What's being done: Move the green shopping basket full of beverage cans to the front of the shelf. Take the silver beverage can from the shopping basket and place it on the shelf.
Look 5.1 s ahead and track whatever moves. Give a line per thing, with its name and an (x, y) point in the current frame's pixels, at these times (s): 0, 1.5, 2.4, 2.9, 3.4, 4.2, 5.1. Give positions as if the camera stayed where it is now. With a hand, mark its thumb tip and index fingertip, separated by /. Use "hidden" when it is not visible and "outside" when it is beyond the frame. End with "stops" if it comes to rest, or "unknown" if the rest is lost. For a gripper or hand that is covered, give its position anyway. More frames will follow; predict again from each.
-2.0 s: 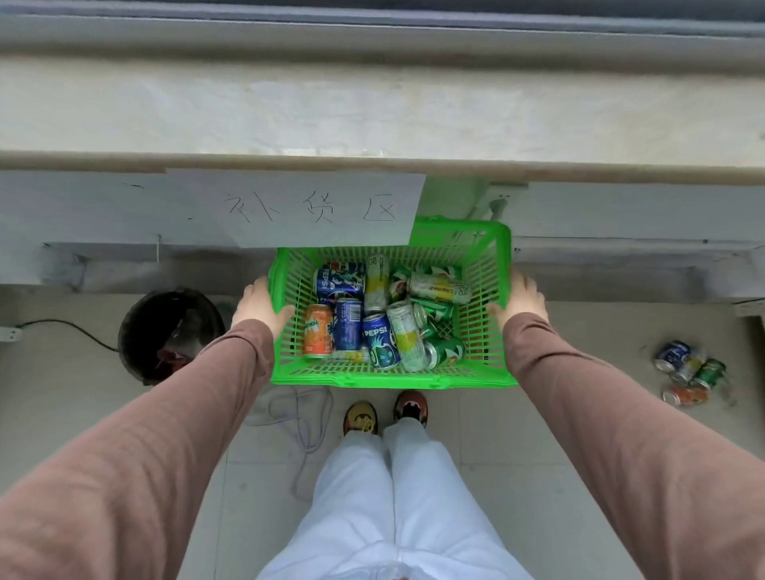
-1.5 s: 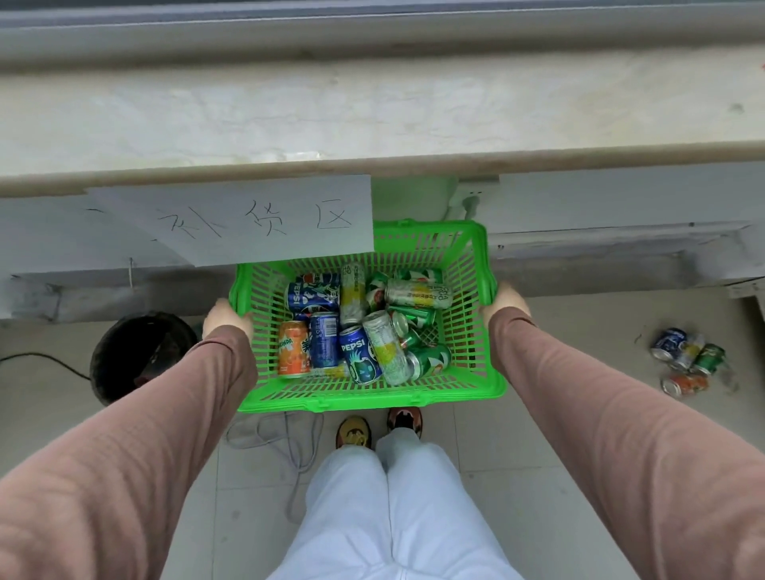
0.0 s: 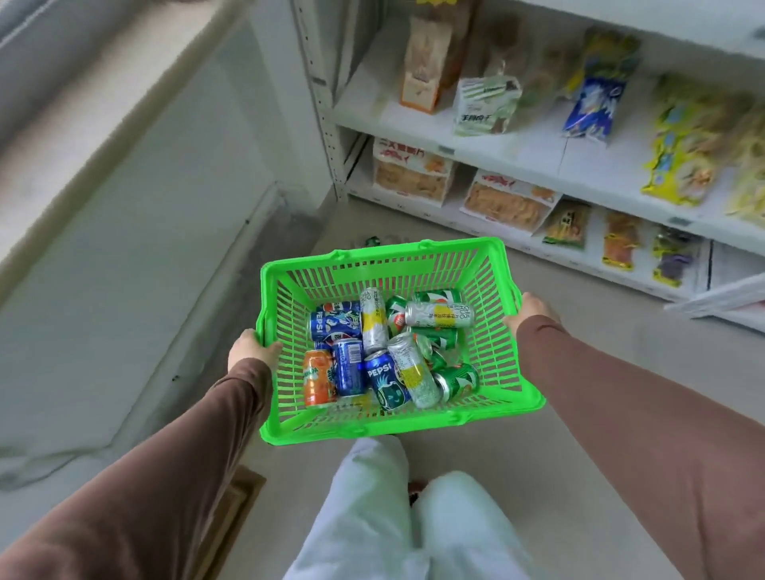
green shopping basket: (394, 341) (479, 290) (471, 295) stops
silver and yellow can: (414, 371) (414, 371) (414, 371) (490, 286) (497, 270) (620, 6) outside
left hand: (279, 342)/(263, 345) (444, 239)/(435, 239) (444, 245)/(432, 234) (475, 272)/(473, 256) (477, 268)/(474, 257) (574, 32)/(571, 7) outside
right hand: (505, 314)/(526, 301) (564, 286)/(574, 286) (550, 276)/(567, 264) (482, 293)/(503, 290) (487, 275)/(502, 276) (595, 12)/(623, 9) outside

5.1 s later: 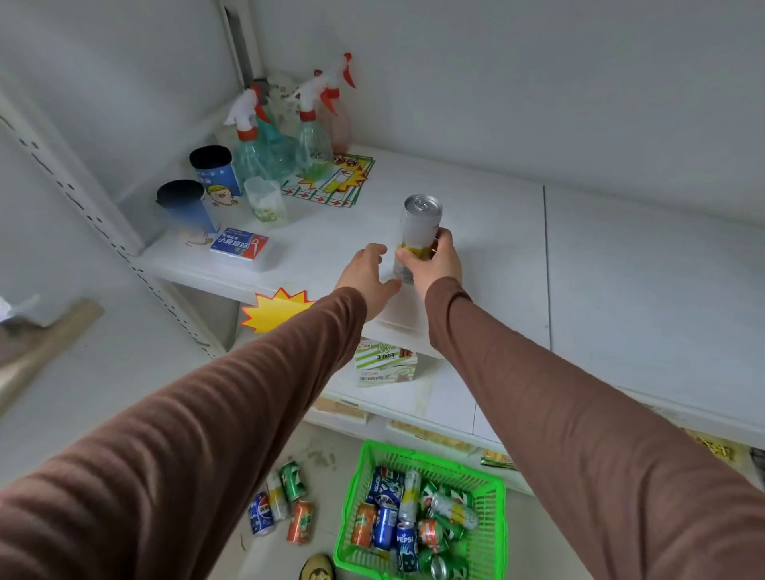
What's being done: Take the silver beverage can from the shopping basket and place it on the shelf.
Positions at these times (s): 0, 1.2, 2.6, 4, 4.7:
silver and yellow can: (417, 238) (411, 151) hidden hidden hidden
left hand: (397, 278)/(382, 247) (386, 191)/(379, 162) (374, 449)/(383, 407) (383, 515)/(387, 490) (390, 510)/(390, 476)
right hand: (396, 249)/(423, 236) (400, 172)/(418, 164) (421, 426)/(418, 400) (399, 497)/(418, 495) (405, 522)/(417, 505)

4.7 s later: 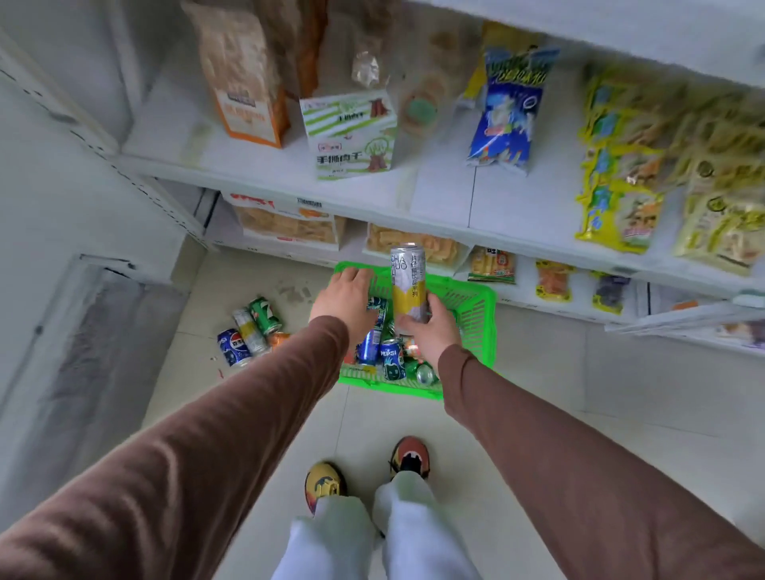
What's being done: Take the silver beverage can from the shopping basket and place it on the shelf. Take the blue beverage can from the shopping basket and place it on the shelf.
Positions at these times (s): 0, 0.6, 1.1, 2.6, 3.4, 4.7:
silver and yellow can: (409, 283) outside outside outside outside outside
left hand: (372, 305)/(370, 269) outside outside outside outside (372, 360)/(366, 339)
right hand: (391, 319)/(405, 302) outside outside outside outside (387, 362)/(406, 353)

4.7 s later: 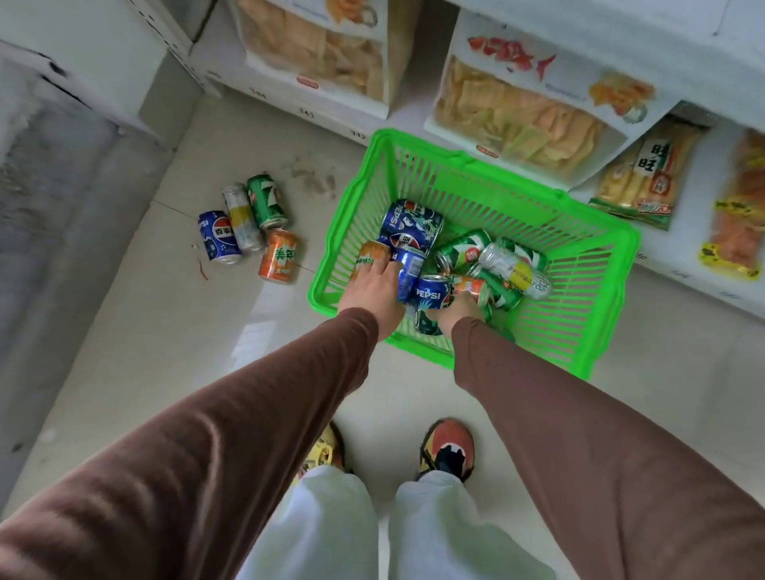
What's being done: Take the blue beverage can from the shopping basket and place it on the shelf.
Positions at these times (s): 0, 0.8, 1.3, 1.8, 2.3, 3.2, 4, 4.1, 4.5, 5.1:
blue Pepsi can: (432, 301) (507, 227) hidden hidden hidden hidden hidden hidden hidden hidden
left hand: (399, 301)/(398, 267) (414, 248)/(401, 174) unknown
right hand: (422, 308)/(454, 301) (464, 236)/(512, 228) unknown

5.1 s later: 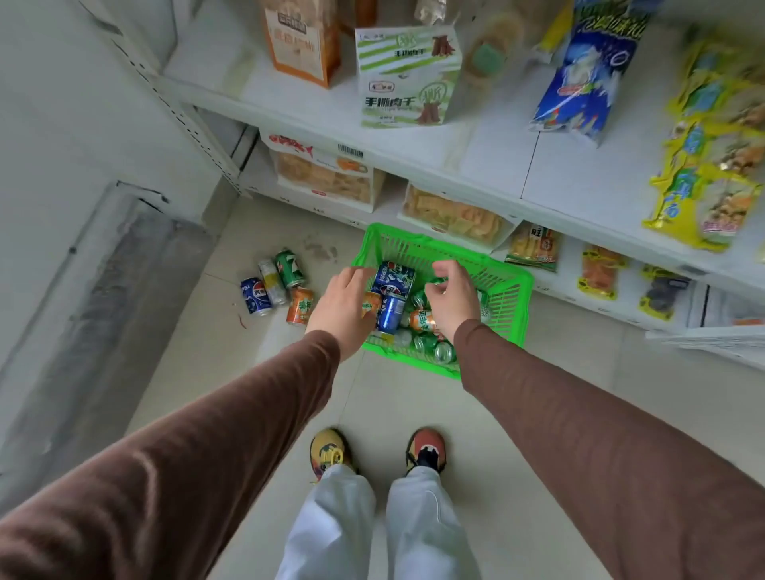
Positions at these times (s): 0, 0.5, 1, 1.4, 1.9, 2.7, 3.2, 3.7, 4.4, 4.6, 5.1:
orange soda can: (371, 304) (371, 304) (369, 314) (371, 316) (380, 307) hidden outside outside outside outside outside
left hand: (369, 312)/(370, 271) (371, 329)/(364, 299) (366, 326)/(366, 301) (365, 326)/(365, 301) (364, 325)/(362, 296) outside outside outside outside outside outside
right hand: (431, 283)/(434, 268) (379, 310)/(382, 295) (369, 307)/(377, 299) (367, 309)/(383, 296) (375, 301)/(386, 281) unknown

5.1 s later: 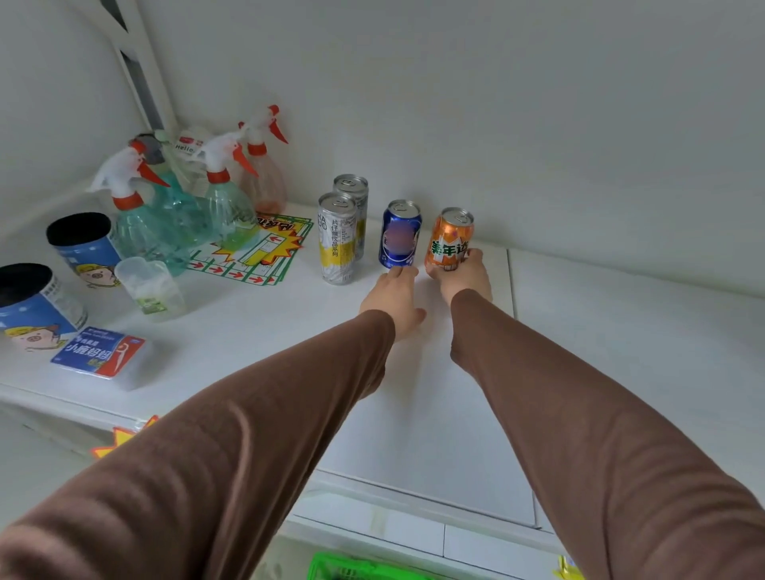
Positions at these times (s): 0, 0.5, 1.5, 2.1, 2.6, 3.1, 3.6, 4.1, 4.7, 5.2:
blue Pepsi can: outside outside outside outside outside outside outside (448, 413) (411, 325) (401, 291)
left hand: (423, 310)/(413, 266) (411, 354)/(402, 303) outside outside outside outside outside (390, 451)/(382, 385) (357, 398)/(354, 348) (354, 358)/(353, 311)
right hand: (432, 264)/(462, 255) (438, 312)/(457, 286) outside outside unknown

